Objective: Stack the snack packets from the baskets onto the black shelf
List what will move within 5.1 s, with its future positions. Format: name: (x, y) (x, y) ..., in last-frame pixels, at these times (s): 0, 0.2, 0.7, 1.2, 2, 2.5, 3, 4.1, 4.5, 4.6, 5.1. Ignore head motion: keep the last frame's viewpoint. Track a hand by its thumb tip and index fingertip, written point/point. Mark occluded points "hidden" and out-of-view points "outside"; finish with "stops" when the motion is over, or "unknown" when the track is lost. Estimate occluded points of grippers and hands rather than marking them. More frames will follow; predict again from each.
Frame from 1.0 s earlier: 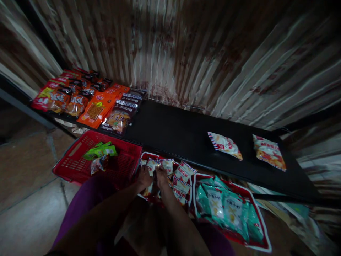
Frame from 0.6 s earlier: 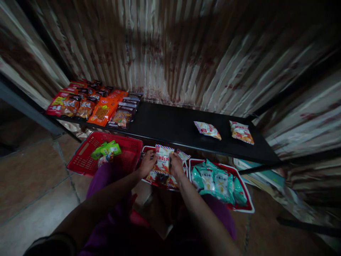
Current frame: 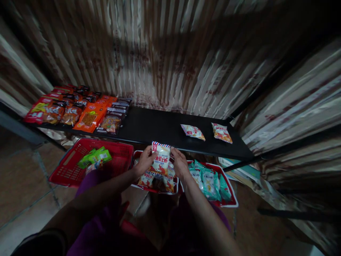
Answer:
white snack packet with striped edges: (160, 158) (156, 151) (157, 143) (161, 143) (154, 130) (154, 130) (153, 131) (157, 129) (154, 128) (152, 130) (157, 138)
left hand: (159, 152)/(158, 149) (154, 146)/(154, 144) (151, 141)/(154, 141) (157, 146)/(158, 144) (149, 136)/(149, 135) (149, 135)/(149, 135) (148, 134)/(145, 137) (153, 139)/(153, 131) (155, 141)/(150, 129) (155, 141)/(150, 129) (152, 145)/(155, 138)
right hand: (170, 147)/(169, 149) (164, 141)/(164, 143) (164, 132)/(165, 134) (168, 132)/(169, 134) (160, 135)/(160, 133) (159, 136)/(161, 134) (154, 139)/(157, 137) (157, 137)/(163, 130) (156, 140)/(159, 131) (157, 140)/(158, 132) (168, 131)/(166, 132)

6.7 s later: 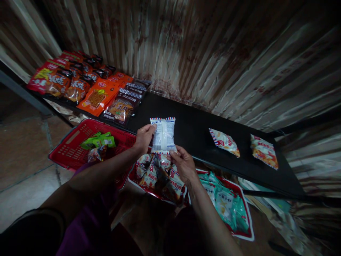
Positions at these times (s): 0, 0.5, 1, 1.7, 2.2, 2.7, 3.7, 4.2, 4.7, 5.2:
white snack packet with striped edges: (163, 135) (174, 130) (173, 128) (184, 129) (179, 132) (176, 134) (167, 114) (163, 96) (159, 93) (157, 93)
right hand: (170, 151)/(171, 146) (176, 147)/(179, 143) (176, 144)/(183, 134) (179, 143)/(179, 135) (183, 141)/(180, 136) (181, 140)/(176, 141) (167, 128)/(171, 122) (163, 105)/(165, 102) (159, 100)/(161, 98) (159, 100)/(162, 97)

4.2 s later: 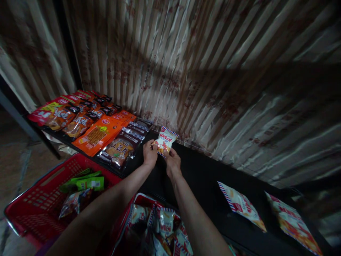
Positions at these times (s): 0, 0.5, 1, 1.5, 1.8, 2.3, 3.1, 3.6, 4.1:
white snack packet with striped edges: (165, 142) (160, 135) stops
white snack packet with striped edges: (241, 206) (241, 206) (241, 206) (241, 206) (241, 206) (241, 206) (215, 194) (183, 194) (188, 198)
left hand: (155, 145)/(155, 141) (153, 142)/(152, 136) (154, 143)/(153, 137) (154, 144)/(153, 138) (155, 145)/(155, 138) (154, 158)/(158, 153) (180, 214)/(186, 207) (176, 200)/(176, 188) (182, 209)/(180, 189)
right hand: (164, 150)/(166, 146) (160, 141)/(161, 139) (159, 141)/(162, 138) (160, 142)/(163, 140) (160, 143)/(163, 140) (167, 161)/(167, 155) (215, 214)/(219, 197) (196, 198)/(197, 189) (198, 202)/(190, 194)

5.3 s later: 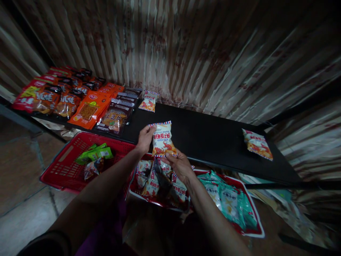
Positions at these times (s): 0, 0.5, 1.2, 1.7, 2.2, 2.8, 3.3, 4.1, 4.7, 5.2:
white snack packet with striped edges: (163, 139) (169, 137) (176, 133) (186, 148) (185, 149) (167, 147) (161, 141) (167, 134) (169, 133) (165, 134)
left hand: (157, 126)/(157, 129) (161, 131)/(160, 130) (167, 144)/(165, 142) (170, 156)/(170, 150) (171, 153)/(172, 145) (160, 132)/(159, 136) (153, 128)/(152, 130) (157, 129)/(155, 127) (163, 134)/(163, 127) (163, 139)/(165, 131)
right hand: (165, 153)/(166, 147) (169, 151)/(172, 146) (176, 145)/(178, 142) (201, 140)/(201, 141) (199, 139)/(198, 141) (176, 147)/(174, 144) (168, 154)/(169, 147) (175, 148)/(176, 141) (170, 152)/(169, 141) (162, 155)/(164, 141)

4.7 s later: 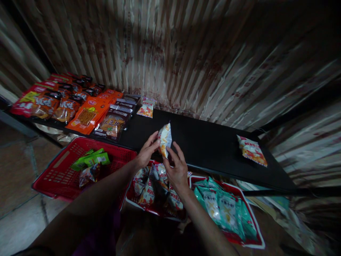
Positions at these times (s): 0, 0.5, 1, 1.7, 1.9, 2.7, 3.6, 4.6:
white snack packet with striped edges: (165, 139) (161, 140) (166, 153) (173, 157) (172, 156) (166, 146) (170, 142) (167, 141)
left hand: (160, 140)/(159, 133) (160, 145)/(162, 137) (158, 152)/(170, 150) (167, 166)/(170, 155) (166, 165)/(169, 155) (162, 149)/(164, 145) (164, 151)/(164, 138) (159, 146)/(158, 142)
right hand: (167, 158)/(166, 147) (159, 161)/(160, 147) (183, 145)/(179, 146) (186, 147)/(186, 149) (185, 146)/(184, 148) (175, 151)/(172, 144) (169, 152)/(173, 143) (169, 150)/(171, 144)

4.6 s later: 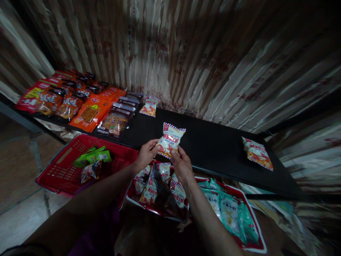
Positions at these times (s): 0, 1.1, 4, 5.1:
white snack packet with striped edges: (170, 141) (157, 124) (146, 113) (145, 112)
left hand: (162, 146)/(161, 142) (150, 130)/(149, 126) (145, 123)/(146, 114) (159, 174)/(166, 171)
right hand: (171, 150)/(174, 144) (158, 134)/(160, 129) (155, 105)/(156, 104) (163, 175)/(161, 169)

